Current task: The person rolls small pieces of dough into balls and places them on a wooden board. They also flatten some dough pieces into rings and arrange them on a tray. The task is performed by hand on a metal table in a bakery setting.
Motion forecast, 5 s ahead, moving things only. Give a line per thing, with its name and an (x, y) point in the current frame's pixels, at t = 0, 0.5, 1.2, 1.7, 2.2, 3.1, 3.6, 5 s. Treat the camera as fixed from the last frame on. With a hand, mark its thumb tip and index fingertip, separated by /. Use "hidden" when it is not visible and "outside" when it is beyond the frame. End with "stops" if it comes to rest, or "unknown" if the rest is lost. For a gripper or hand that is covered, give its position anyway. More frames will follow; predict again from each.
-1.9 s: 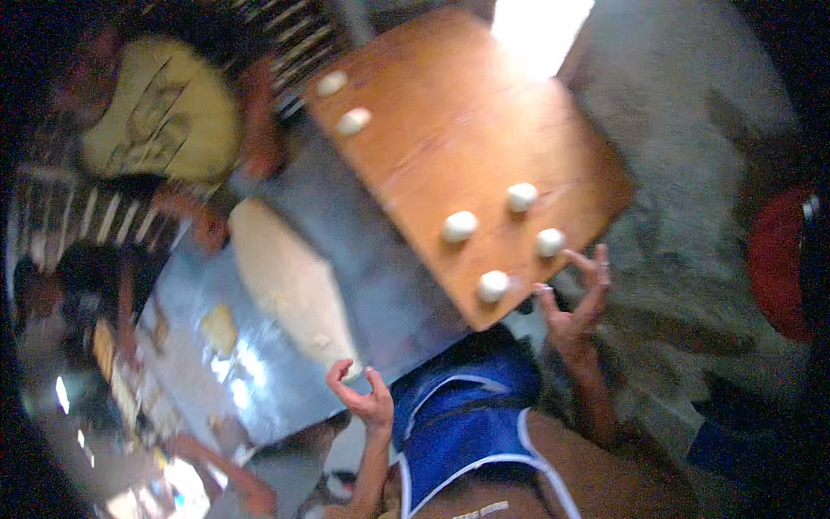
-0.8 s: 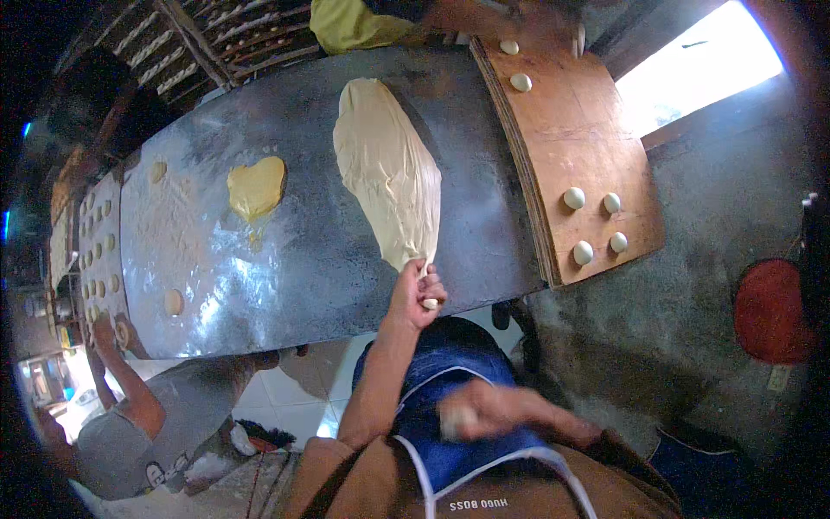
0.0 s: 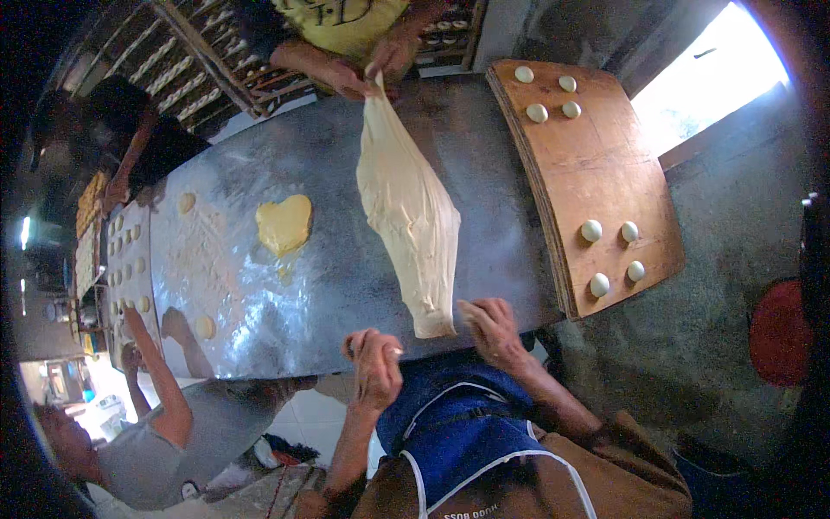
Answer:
small dough ball: (450, 318) (487, 307) (479, 313) (490, 259) (493, 306) (662, 264) stops
small dough ball: (393, 350) (369, 306) (381, 321) (354, 281) (358, 318) (652, 228) stops
left hand: (397, 352)/(392, 338) (375, 291)/(361, 288) (382, 299)/(372, 300) (368, 287)/(360, 287) (363, 319)/(363, 306) (615, 267)/(626, 225) (417, 322)/(413, 289) (508, 422)/(498, 415)
right hand: (469, 327)/(463, 306) (474, 302)/(488, 278) (469, 300)/(479, 283) (478, 272)/(488, 262) (487, 293)/(493, 288) (665, 281)/(691, 269) (499, 340)/(488, 336) (387, 356)/(377, 339)

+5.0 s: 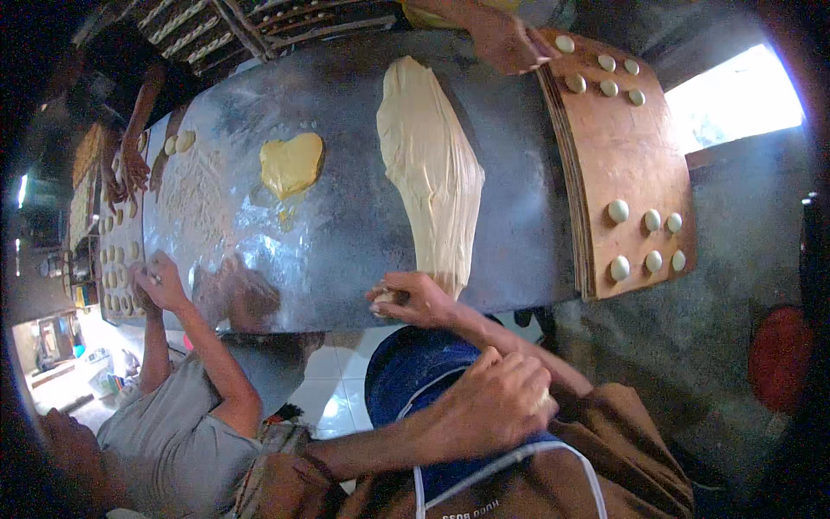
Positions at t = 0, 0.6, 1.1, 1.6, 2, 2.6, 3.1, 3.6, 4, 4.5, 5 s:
small dough ball: (383, 302) (481, 265) (520, 261) (499, 224) (487, 253) (529, 263) (439, 351) (472, 299) (491, 268) (533, 243) (505, 255)
small dough ball: (541, 400) (380, 264) (360, 249) (378, 238) (381, 268) (352, 275) (367, 273) (380, 246) (388, 270) (343, 260) (396, 224)
left hand: (521, 402)/(510, 393) (396, 249)/(373, 239) (379, 243)/(364, 239) (381, 238)/(369, 238) (374, 256)/(367, 254) (360, 287)/(359, 259) (376, 284)/(377, 261) (379, 235)/(365, 233) (388, 250)/(376, 251) (358, 255)/(350, 257) (400, 252)/(421, 235)
right hand: (391, 316)/(381, 296) (481, 256)/(492, 243) (497, 254)/(511, 240) (503, 233)/(515, 222) (497, 248)/(510, 239) (527, 267)/(533, 254) (445, 369)/(440, 361) (482, 242)/(499, 232) (487, 262)/(500, 249) (509, 244)/(517, 241) (506, 277)/(507, 259)

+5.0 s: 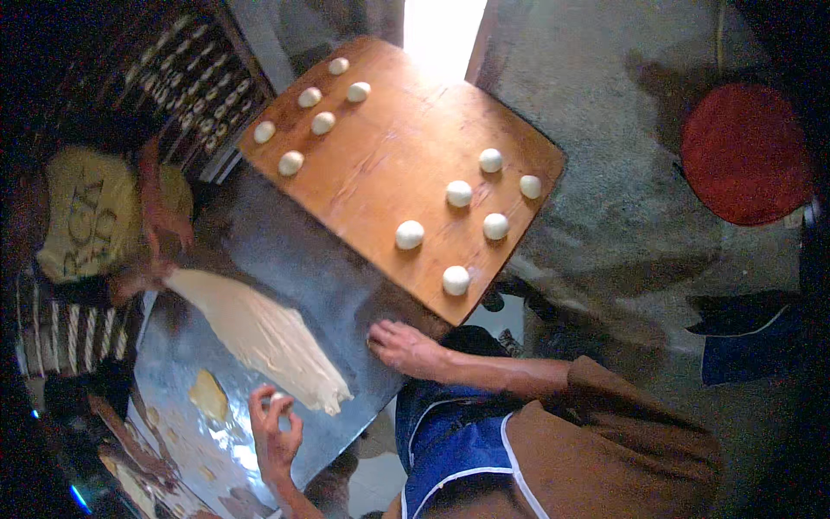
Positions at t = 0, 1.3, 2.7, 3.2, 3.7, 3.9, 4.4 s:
small dough ball: (375, 340) (552, 164) stops
small dough ball: (278, 400) (519, 129) stops
small dough ball: hidden hidden (442, 499) (325, 435) (367, 346) (366, 362) (382, 328)
left hand: (292, 417)/(290, 400) (385, 448)/(384, 443) (353, 381)/(366, 388) (414, 432)/(409, 437) (279, 407)/(252, 415) (298, 400)/(285, 404) (304, 411)/(295, 416)
right hand: (388, 357)/(376, 344) (365, 386)/(341, 369) (438, 516)/(431, 506) (343, 445)/(288, 419) (356, 334)/(345, 304) (354, 362)/(349, 336) (367, 336)/(362, 321)

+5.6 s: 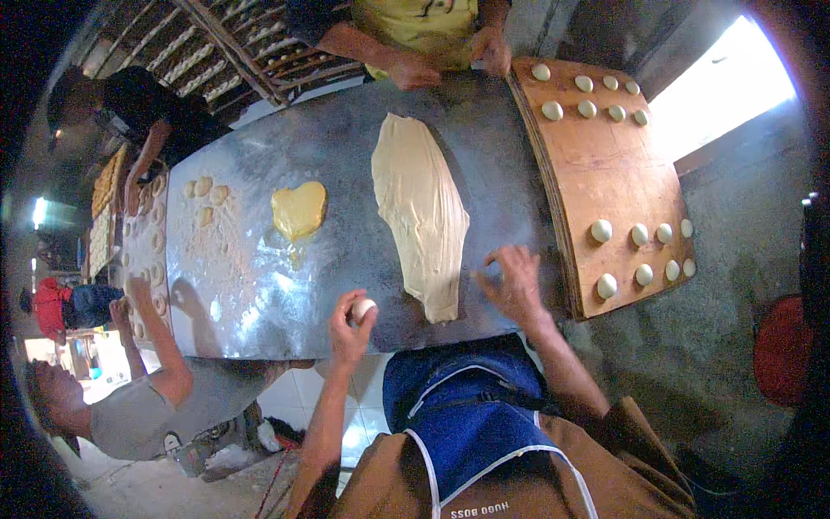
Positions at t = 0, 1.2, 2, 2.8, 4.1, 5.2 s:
small dough ball: (493, 271) (470, 297) (512, 266) (588, 229) (589, 191) (589, 191)
small dough ball: (363, 310) (391, 304) (340, 292) (575, 143) stops
left hand: (379, 316)/(367, 303) (394, 283)/(385, 281) (364, 290)/(357, 290) (568, 160)/(581, 121) (379, 272)/(378, 238) (432, 327)/(459, 350)
right hand: (483, 282)/(489, 269) (468, 289)/(482, 275) (492, 274)/(500, 264) (583, 240)/(614, 202) (461, 289)/(417, 285) (442, 306)/(431, 322)

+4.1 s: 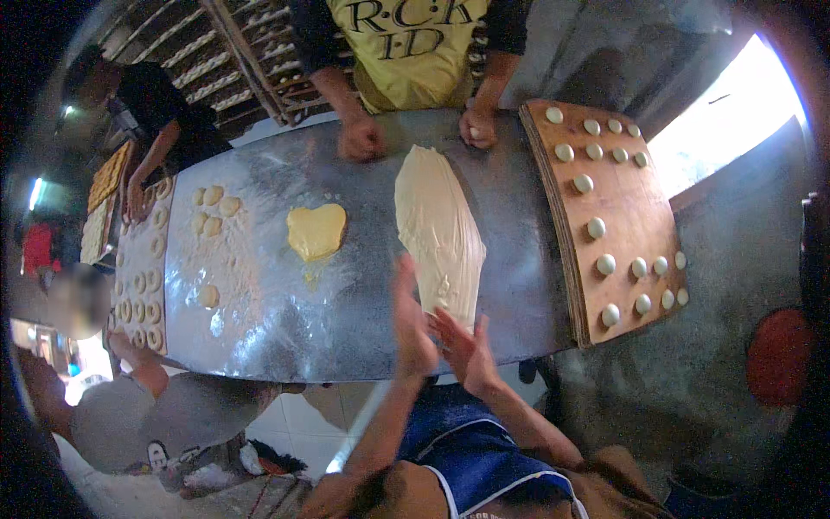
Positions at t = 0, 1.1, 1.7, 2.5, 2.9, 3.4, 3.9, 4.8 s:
small dough ball: hidden hidden (507, 435) (509, 349) (498, 337) (513, 288) (485, 329) (483, 309)
small dough ball: hidden hidden hidden (387, 362) (385, 336) (363, 293) (396, 330) (358, 332)
left hand: (406, 298)/(401, 265) (450, 353)/(474, 376) (466, 322)/(468, 330) (395, 344)/(379, 318) (398, 317)/(386, 315) (383, 304)/(372, 304) (396, 313)/(386, 311) (367, 328)/(359, 325)
right hand: (480, 317)/(434, 313) (458, 333)/(445, 349) (508, 446)/(499, 439) (504, 338)/(509, 327) (490, 319)/(503, 301) (500, 297)/(509, 283) (482, 320)/(496, 304) (495, 316)/(507, 307)

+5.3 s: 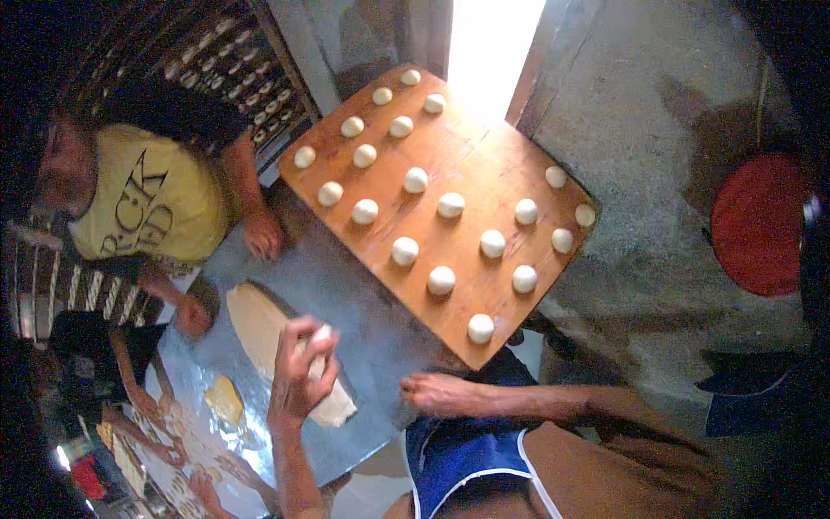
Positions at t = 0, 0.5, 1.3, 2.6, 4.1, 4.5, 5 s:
large elongated dough mass: (270, 340) (270, 340) (282, 362) (292, 359) stops
small dough ball: (407, 393) (484, 178) (484, 178) (484, 178) hidden hidden hidden
small dough ball: (320, 337) (445, 147) (445, 147) (445, 147) hidden hidden hidden
small dough ball: hidden hidden hidden (325, 443) (374, 359) (372, 379) (416, 372)
small dough ball: hidden hidden hidden (399, 452) (295, 417) (314, 426) (310, 448)
left hand: (328, 358)/(328, 338) (435, 204)/(427, 156) (353, 430)/(324, 416) (379, 465)/(378, 463) (306, 417)/(297, 423) (311, 422)/(303, 427) (321, 449)/(309, 443)
right hand: (419, 401)/(404, 391) (489, 191)/(517, 136) (355, 422)/(359, 427) (341, 452)/(331, 439) (390, 367)/(384, 356) (375, 375)/(369, 356) (401, 378)/(400, 365)

